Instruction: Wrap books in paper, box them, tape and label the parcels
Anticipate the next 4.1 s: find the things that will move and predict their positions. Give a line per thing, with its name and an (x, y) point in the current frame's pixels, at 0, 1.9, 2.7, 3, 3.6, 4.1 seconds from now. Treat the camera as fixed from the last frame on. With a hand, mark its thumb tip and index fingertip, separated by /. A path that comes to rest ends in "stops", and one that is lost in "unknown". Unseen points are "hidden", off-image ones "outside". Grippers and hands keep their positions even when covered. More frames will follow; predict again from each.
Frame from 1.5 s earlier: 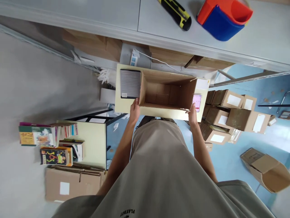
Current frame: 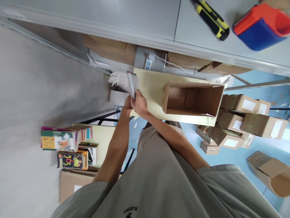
brown cardboard box: (193, 99) (193, 99) (191, 97) (187, 98) (186, 95) (186, 95)
grey wrapped book: (132, 85) (188, 100) hidden hidden hidden hidden
left hand: (134, 90)/(135, 95) (178, 101)/(183, 98) (180, 109)/(175, 97) (179, 100)/(170, 84) (170, 96)/(170, 91) (166, 90)/(167, 90)

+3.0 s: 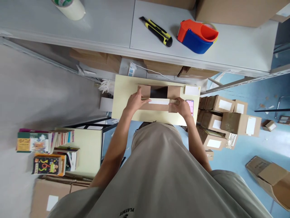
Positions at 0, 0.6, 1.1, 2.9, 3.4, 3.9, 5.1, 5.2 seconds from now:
brown cardboard box: (159, 99) (159, 97) (159, 96) (139, 98) (130, 100) (135, 95) (151, 99) (150, 99)
red and blue tape dispenser: (198, 36) (198, 36) (198, 36) (160, 84) (153, 100) (150, 103) (137, 92) (137, 93)
left hand: (152, 101)/(143, 87) (143, 98)/(144, 93) (138, 92)/(141, 92) (151, 100)/(152, 96) (128, 89)/(135, 92) (135, 98)/(138, 102) (140, 95)/(140, 95) (140, 98)/(140, 95)
right hand: (172, 103)/(174, 100) (178, 99)/(176, 95) (178, 98)/(177, 98) (153, 92)/(158, 91) (145, 109)/(152, 102) (136, 110)/(151, 108) (112, 96)/(134, 97) (111, 97)/(134, 97)

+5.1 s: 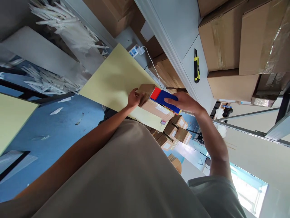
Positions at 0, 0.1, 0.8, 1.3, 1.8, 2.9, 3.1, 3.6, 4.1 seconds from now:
brown cardboard box: (152, 102) (151, 101) (156, 105) (158, 104) (160, 107) (157, 104) (156, 104) (157, 104) (179, 114)
red and blue tape dispenser: (165, 100) (164, 100) (163, 102) (171, 107) (165, 107) (182, 118) (177, 116) (172, 115) (194, 111)
left hand: (144, 93)/(140, 90) (142, 95)/(142, 92) (153, 102)/(156, 90) (149, 101)/(152, 94) (151, 103)/(150, 93) (149, 96)/(146, 102) (149, 97)/(146, 101) (149, 96)/(146, 101) (189, 115)/(193, 107)
right hand: (161, 99)/(172, 107) (161, 99)/(172, 107) (160, 103)/(171, 110) (169, 108)/(178, 113) (164, 109)/(168, 111) (182, 118)/(185, 120) (176, 116)/(178, 116) (172, 117)/(171, 116) (193, 114)/(192, 113)

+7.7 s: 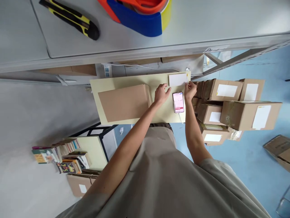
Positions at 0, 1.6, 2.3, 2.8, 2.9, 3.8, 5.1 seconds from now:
white adhesive label: (178, 79) (163, 80) (161, 77) (133, 113) (129, 118) (67, 138) (41, 159)
left hand: (169, 88)/(169, 87) (161, 69)/(160, 74) (159, 70)/(160, 74) (124, 130)/(125, 124) (123, 133)/(124, 127) (64, 154)/(73, 150) (34, 158)/(48, 154)
right hand: (187, 83)/(188, 81) (169, 74)/(170, 81) (169, 74)/(171, 81) (144, 93)/(150, 103) (133, 114)/(140, 115) (57, 140)/(68, 127) (23, 165)/(33, 160)

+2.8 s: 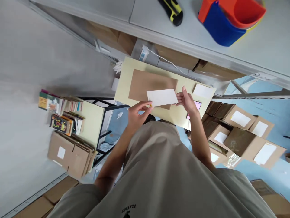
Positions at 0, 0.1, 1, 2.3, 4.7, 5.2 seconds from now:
white adhesive label: (162, 97) (159, 100) (101, 92) (65, 100) (99, 86) (107, 89)
left hand: (153, 107)/(152, 104) (151, 110)/(150, 106) (92, 103)/(98, 105) (61, 95)/(71, 99) unknown
right hand: (180, 85)/(176, 98) (168, 96)/(166, 102) (99, 88)/(108, 82) (51, 97)/(59, 96) (94, 88)/(105, 92) (102, 91)/(112, 95)

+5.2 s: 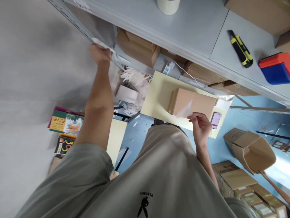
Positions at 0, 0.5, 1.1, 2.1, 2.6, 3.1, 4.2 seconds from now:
white adhesive label: (185, 110) (185, 109) (189, 104) (199, 111) (193, 106) (191, 106) (189, 104)
right hand: (192, 114)/(192, 116) (192, 113)/(191, 114) (188, 114)/(184, 114) (208, 114)/(205, 116) (202, 106)/(199, 109) (199, 107)/(198, 109) (190, 109)/(190, 99)

